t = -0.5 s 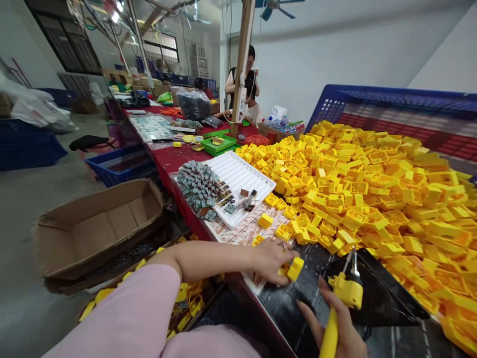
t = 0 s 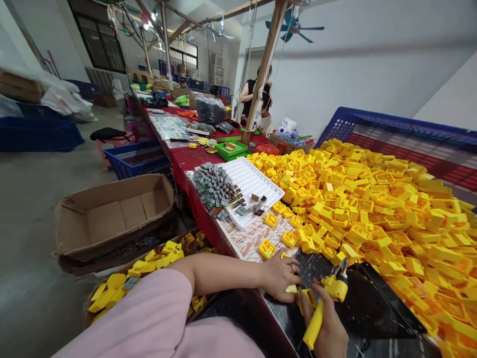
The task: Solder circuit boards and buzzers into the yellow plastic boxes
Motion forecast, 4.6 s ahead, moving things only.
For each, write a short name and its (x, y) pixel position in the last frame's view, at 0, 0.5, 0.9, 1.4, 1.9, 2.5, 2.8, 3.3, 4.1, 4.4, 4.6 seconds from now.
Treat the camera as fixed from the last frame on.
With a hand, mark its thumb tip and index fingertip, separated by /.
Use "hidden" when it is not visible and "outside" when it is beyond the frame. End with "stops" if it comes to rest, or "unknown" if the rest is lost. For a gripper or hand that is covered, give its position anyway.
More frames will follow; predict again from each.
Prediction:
yellow soldering iron: (333, 290) (320, 287) (328, 292) (330, 290) (331, 288) (333, 295) (345, 313) (342, 311) (342, 308) (325, 300) (327, 296)
yellow plastic box: (306, 298) (305, 298) (309, 301) (307, 303) (305, 305) (312, 305) (315, 313) (318, 322) (315, 319) (308, 315) (310, 304)
yellow plastic box: hidden hidden hidden hidden (287, 289) (286, 286) (289, 280) (293, 296) (295, 300) (295, 302) (300, 301)
yellow plastic box: (267, 250) (267, 250) (267, 250) (267, 250) (267, 250) (267, 250) (267, 250) (267, 250) (270, 278) (269, 274) (282, 281)
left hand: (296, 301)/(298, 284) (296, 290)/(298, 280) (290, 293)/(294, 278) (292, 303)/(303, 300) (292, 279)/(292, 281) (287, 296)/(287, 271) (288, 282)/(295, 274) (289, 301)/(296, 296) (263, 266)/(285, 274) (267, 281)/(281, 262) (276, 291)/(292, 269)

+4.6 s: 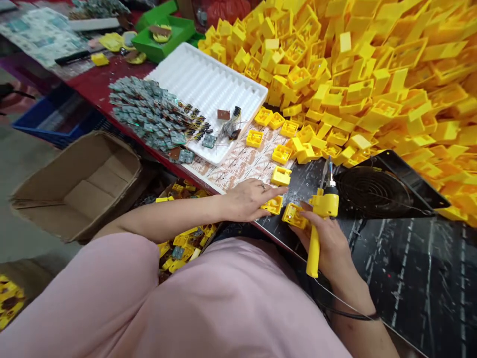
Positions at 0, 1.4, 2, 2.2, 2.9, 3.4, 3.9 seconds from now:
yellow soldering iron: (324, 206) (341, 212) (300, 185) (301, 188) (364, 250) (318, 238) (323, 239)
yellow plastic box: (304, 216) (309, 234) (312, 231) (313, 229) (318, 225) stops
left hand: (268, 213)/(283, 189) (237, 68)/(257, 59) (246, 186)/(247, 186) (253, 189)/(249, 184) (268, 197)/(266, 200) stops
right hand: (294, 225)/(296, 209) (313, 225)/(310, 213) (270, 214)/(277, 202) (274, 210)/(275, 199) (388, 259)/(388, 240) (312, 247)/(326, 253) (319, 249)/(333, 258)

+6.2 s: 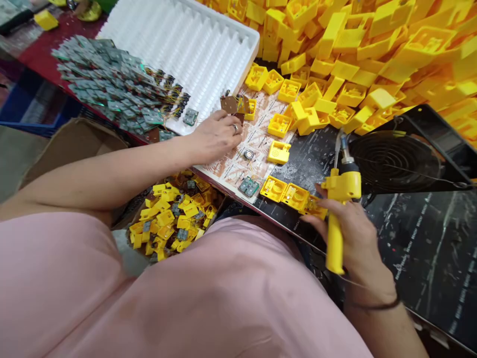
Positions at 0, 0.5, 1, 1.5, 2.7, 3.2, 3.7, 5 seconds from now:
yellow soldering iron: (342, 188) (349, 191) (390, 244) (326, 235) (334, 234) (326, 236) (327, 237) (328, 226)
yellow plastic box: (317, 207) (302, 206) (307, 206) stops
left hand: (233, 138)/(233, 144) (245, 163)/(248, 165) (276, 183)/(269, 187) (270, 185)/(261, 188) (270, 184)/(259, 185) (277, 185)/(263, 187) (275, 183)/(261, 186) (276, 177)/(268, 179)
right hand: (306, 213)/(312, 205) (302, 208)/(311, 198) (431, 267)/(414, 230) (323, 246)/(334, 253) (342, 254)/(341, 259) (331, 256)/(337, 254) (327, 254)/(335, 260) (324, 239)/(335, 239)

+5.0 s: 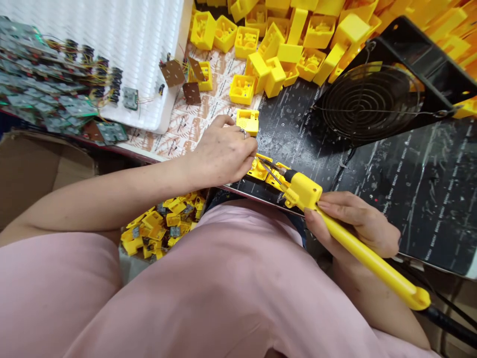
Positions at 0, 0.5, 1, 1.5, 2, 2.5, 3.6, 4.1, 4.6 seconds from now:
yellow soldering iron: (305, 193) (320, 196) (365, 167) (322, 149) (319, 145) (313, 146) (303, 140) (277, 134) (346, 172)
yellow plastic box: (278, 176) (278, 176) (278, 176) (273, 170) (277, 168) (280, 171) (276, 174) (263, 169) (279, 170)
yellow plastic box: (259, 167) (259, 167) (259, 167) (197, 181) hidden hidden hidden hidden hidden
yellow plastic box: (247, 121) (247, 121) (247, 121) (247, 121) (248, 136) (251, 156) (257, 168) stops
small circuit board with buzzer: (172, 73) (172, 73) (172, 73) (172, 73) (172, 73) (172, 73) hidden (213, 155) (220, 161)
left hand: (249, 152)/(242, 156) (250, 152)/(242, 154) (252, 155)/(247, 151) (189, 189)/(200, 178) (252, 133)/(251, 135) (247, 167)/(261, 140) (177, 43)/(194, 52) (207, 141)/(223, 149) (219, 145)/(219, 139)
right hand: (304, 207)/(311, 205) (316, 210)/(320, 214) (316, 206)/(329, 175) (278, 185)/(289, 167) (275, 181)/(284, 160) (276, 181)/(285, 157) (265, 178)/(273, 148) (249, 174)/(252, 152) (326, 209)/(389, 157)

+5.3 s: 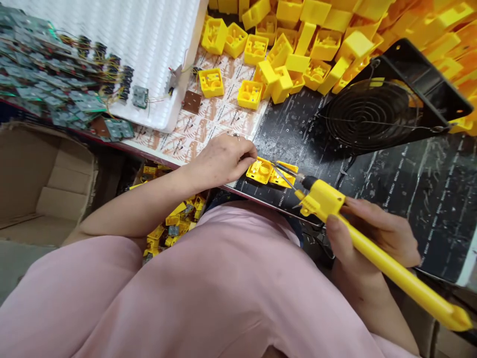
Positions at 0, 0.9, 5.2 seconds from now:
yellow soldering iron: (324, 201) (311, 199) (357, 208)
right hand: (319, 215)/(342, 203) (307, 210)/(318, 218) (338, 228)/(362, 196)

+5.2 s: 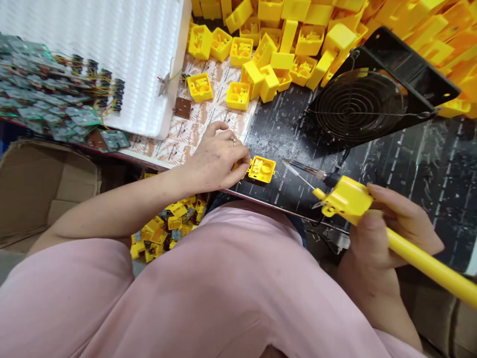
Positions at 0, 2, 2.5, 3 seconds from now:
yellow soldering iron: (349, 201) (322, 194) (325, 193) (312, 206)
left hand: (247, 160)/(243, 165) (255, 148)/(241, 163) (254, 155)/(242, 165) (249, 166)/(246, 170)
right hand: (332, 223)/(353, 189) (320, 208)/(334, 211) (322, 205)/(363, 184) (313, 223)/(320, 220)

